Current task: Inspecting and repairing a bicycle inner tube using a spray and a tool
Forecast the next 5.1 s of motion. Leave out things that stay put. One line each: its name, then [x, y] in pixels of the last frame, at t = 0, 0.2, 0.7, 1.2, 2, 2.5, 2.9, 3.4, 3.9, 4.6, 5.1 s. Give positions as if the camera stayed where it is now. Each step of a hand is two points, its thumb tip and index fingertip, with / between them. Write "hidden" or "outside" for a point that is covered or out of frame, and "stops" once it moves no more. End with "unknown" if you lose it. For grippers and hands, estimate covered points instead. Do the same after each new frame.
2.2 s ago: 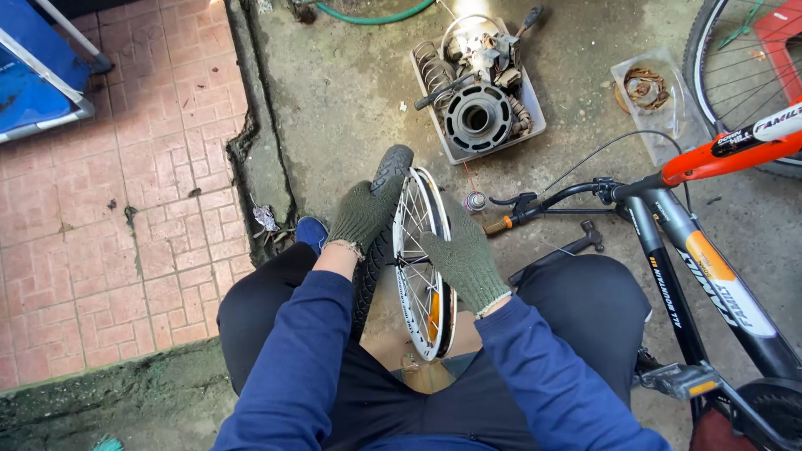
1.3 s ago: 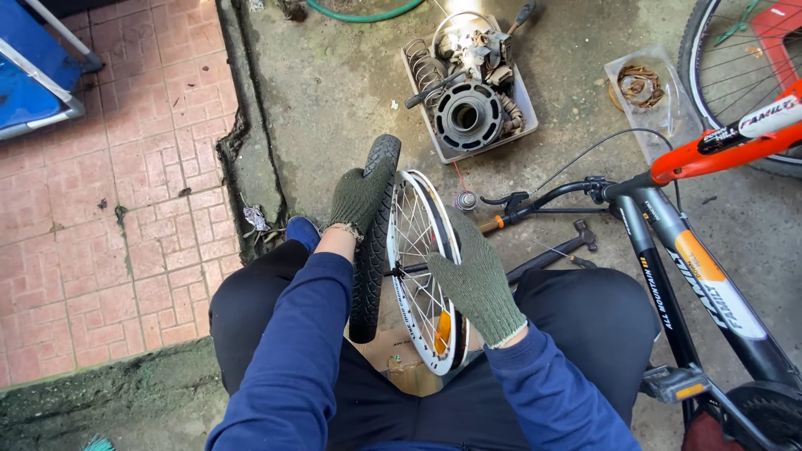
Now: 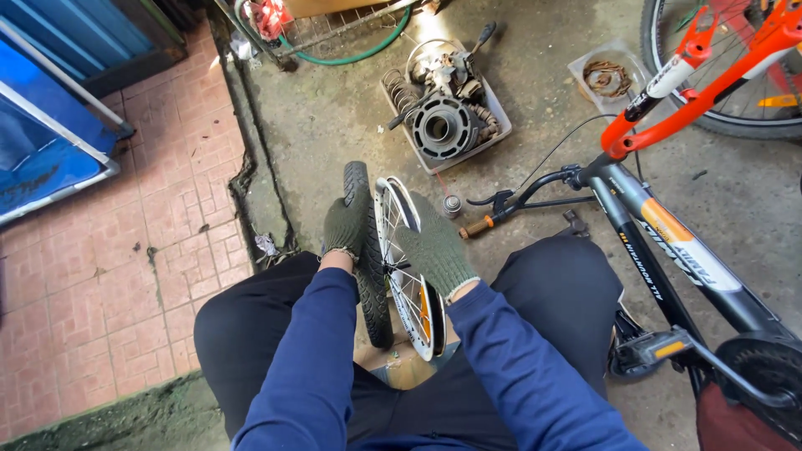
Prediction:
white spoked wheel rim: [409, 267] [407, 270] [402, 266] [400, 258] [408, 242] [405, 251] [420, 244] [437, 244] [399, 233] [376, 230] [383, 225]
black treaded bicycle tire: [367, 254] [364, 252] [362, 246] [368, 248] [384, 268] [384, 270] [393, 271] [393, 245] [346, 210] [358, 208] [363, 205]
dark rubber inner tube: hidden hidden hidden hidden hidden hidden hidden hidden [321, 157] [376, 210] [381, 209]
left hand: [364, 186]/[351, 204] [359, 186]/[349, 204] [358, 175]/[347, 194] [358, 184]/[354, 200] [369, 202]/[373, 214] [379, 201]/[381, 213] [384, 204]/[384, 214] [368, 185]/[361, 188] [321, 163]/[312, 172] [383, 211]/[380, 206] [366, 230]/[364, 207]
right hand: [405, 232]/[408, 201] [402, 235]/[405, 209] [396, 249]/[401, 222] [395, 241]/[405, 203] [406, 241]/[414, 224] [403, 263]/[410, 250] [427, 240]/[431, 229] [488, 208]/[498, 191] [479, 216]/[489, 208] [388, 238]/[391, 226] [399, 231]/[404, 210]

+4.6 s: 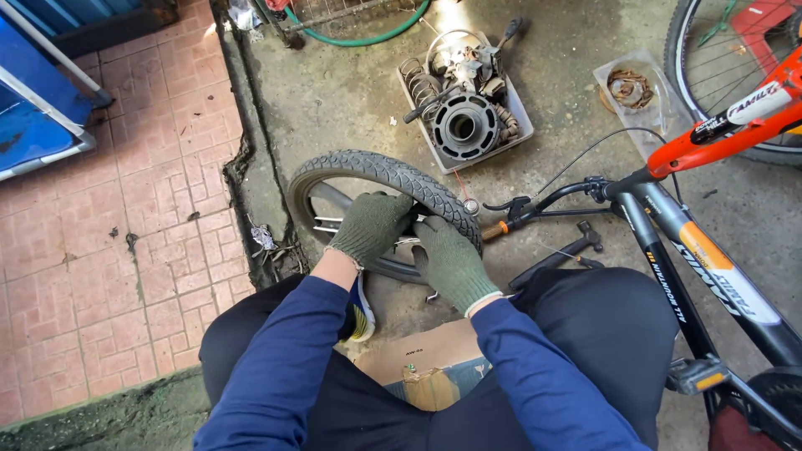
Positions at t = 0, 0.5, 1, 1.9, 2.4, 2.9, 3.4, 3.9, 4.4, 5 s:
white spoked wheel rim: [403, 238] [408, 231] [410, 232] [431, 229] [422, 219] [420, 218] [430, 216] [430, 217] [442, 237] [434, 229]
black treaded bicycle tire: [383, 213] [390, 206] [399, 206] [415, 213] [412, 218] [411, 217] [425, 217] [425, 216] [420, 217] [429, 207]
dark rubber inner tube: [403, 215] [410, 211] [422, 210] [434, 205] [420, 225] [413, 227] [434, 225] [435, 222] [444, 216] [445, 206]
left hand: [411, 217]/[407, 211] [394, 238]/[390, 211] [411, 213]/[402, 212] [427, 213]/[430, 205] [415, 247]/[416, 214] [402, 240]/[415, 213] [418, 238]/[426, 216] [422, 239]/[426, 225] [427, 233]/[429, 224] [421, 225]/[416, 156]
right hand: [417, 248]/[419, 234] [426, 239]/[431, 217] [425, 233]/[441, 212] [448, 226]/[455, 195] [437, 235]/[434, 216] [440, 247]/[433, 234] [441, 242]/[439, 219] [442, 238]/[440, 209] [454, 264]/[475, 232] [457, 248]/[463, 232]

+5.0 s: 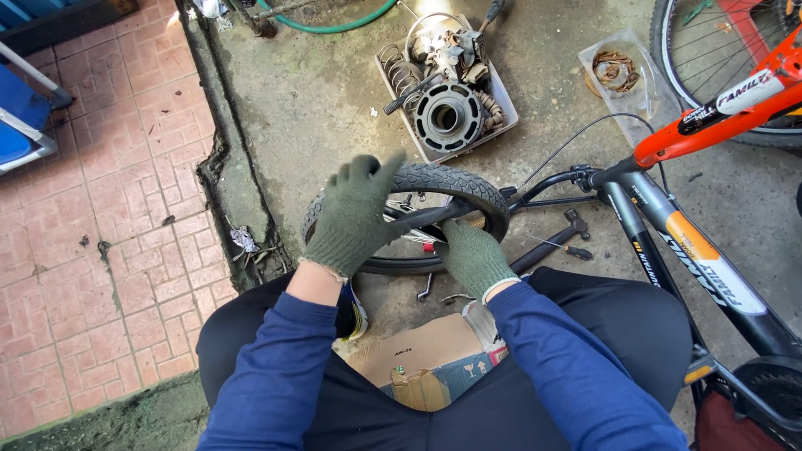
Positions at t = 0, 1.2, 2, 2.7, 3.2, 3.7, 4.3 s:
white spoked wheel rim: [420, 228] [414, 188] [418, 187] [396, 189] [362, 155] [312, 127] [459, 170]
black treaded bicycle tire: [407, 219] [416, 241] [428, 254] [402, 277] [376, 273] stops
dark rubber inner tube: [424, 218] [432, 234] [440, 269] [413, 300] [375, 262] [361, 244] [361, 244]
left hand: [404, 228]/[396, 157] [403, 195]/[391, 204] [425, 232]/[425, 225] [392, 195]/[373, 206] [343, 191]/[315, 190] [237, 200]/[194, 202] [315, 153]/[320, 157]
right hand: [443, 247]/[449, 230] [429, 254]/[431, 241] [433, 268]/[427, 258] [435, 257]/[452, 213] [436, 255]/[453, 215] [467, 221]/[513, 177] [592, 221]/[591, 207]

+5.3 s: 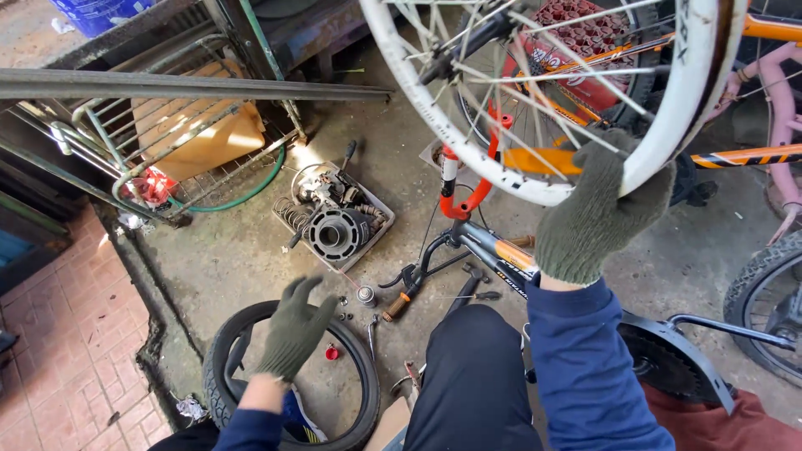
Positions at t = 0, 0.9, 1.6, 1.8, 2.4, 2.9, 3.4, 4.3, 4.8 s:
white spoked wheel rim: [539, 56] [491, 93] [493, 103] [493, 108] [509, 113] stops
black treaded bicycle tire: [292, 378] [295, 376] [295, 377] [294, 378] [298, 374] [287, 371] [255, 386] [291, 345] [241, 328]
dark rubber inner tube: [237, 363] [239, 361] [237, 363] [236, 364] [232, 373] [214, 385] [169, 386] [269, 318] [247, 300]
left hand: [332, 303]/[316, 282] [328, 430]/[334, 417] [332, 442]/[333, 424] [335, 440]/[335, 422] [342, 436]/[338, 413] [323, 406]/[320, 388] [289, 418]/[293, 415] [221, 328]/[190, 318] [222, 323]/[212, 311]
right hand: [608, 150]/[622, 144] [542, 149]/[551, 158] [543, 149]/[553, 153] [543, 154]/[556, 158] [509, 225]/[562, 213] [374, 320]/[376, 288] [295, 332]/[297, 325] [282, 344]/[277, 330] [276, 309]/[272, 315]

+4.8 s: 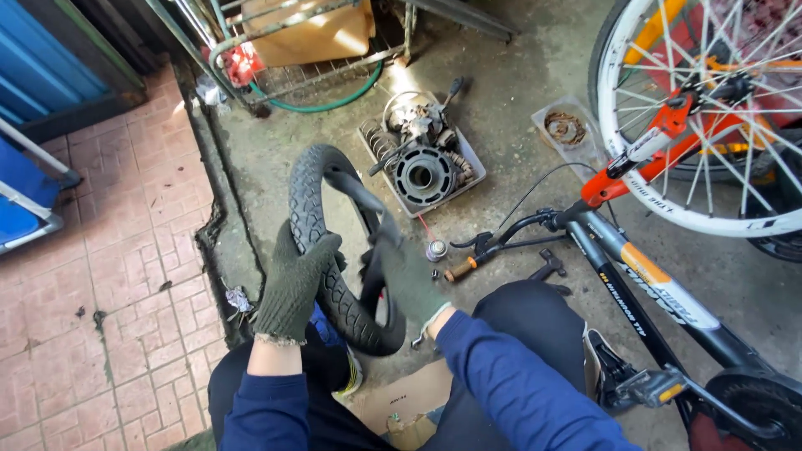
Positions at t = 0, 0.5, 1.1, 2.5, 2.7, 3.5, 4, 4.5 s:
black treaded bicycle tire: [347, 251] [361, 238] [349, 245] [344, 237] [352, 239] [310, 232] [341, 254] [357, 249]
dark rubber inner tube: [378, 225] [435, 199] [486, 204] [328, 301] [341, 296] [367, 281] [376, 322] [374, 270]
left hand: [335, 240]/[320, 222] [317, 277]/[306, 241] [256, 294]/[255, 251] [302, 236]/[285, 195] [314, 244]/[295, 201] [260, 202]/[226, 184] [310, 213]/[283, 192] [300, 277]/[272, 224]
right hand: [381, 241]/[371, 245] [463, 169]/[455, 181] [524, 162]/[515, 147] [342, 286]/[354, 277] [347, 249]/[352, 221] [367, 281]/[384, 267] [369, 326]/[368, 307] [373, 271]/[367, 253]

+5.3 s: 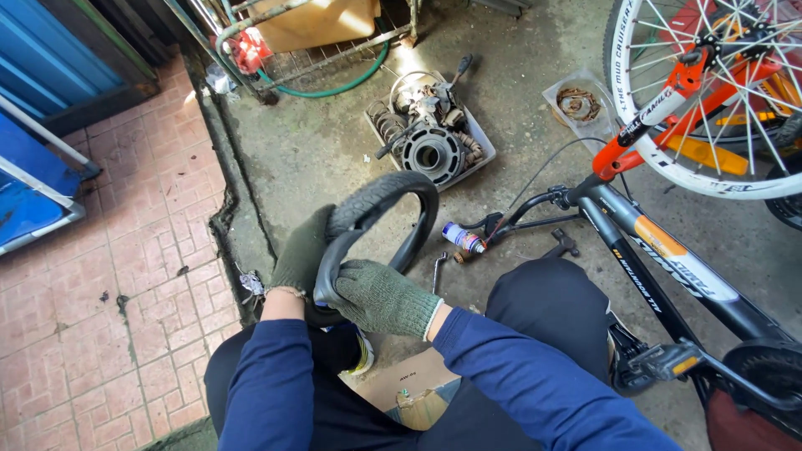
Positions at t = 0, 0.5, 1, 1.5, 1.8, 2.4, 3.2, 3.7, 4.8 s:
black treaded bicycle tire: [373, 244] [360, 222] [388, 243] [340, 202] [312, 187] [312, 181] [448, 159] [497, 145] [491, 97]
dark rubber inner tube: [333, 266] [364, 266] [399, 263] [398, 258] [360, 278] [494, 207] [546, 222] [520, 238] [522, 194]
left hand: [345, 230]/[334, 204] [345, 240]/[321, 197] [357, 250]/[338, 210] [296, 207]/[268, 183] [297, 195]/[265, 174] [291, 184]/[259, 161] [421, 161]/[414, 122] [482, 141]/[477, 107] [442, 105]/[420, 91]
right hand: [336, 307]/[332, 291] [366, 234]/[369, 225] [405, 191]/[401, 194] [359, 269]/[365, 282] [335, 321]/[339, 316] [493, 213]/[484, 198] [534, 227]/[519, 231] [496, 250]/[497, 251] [567, 226]/[563, 227]

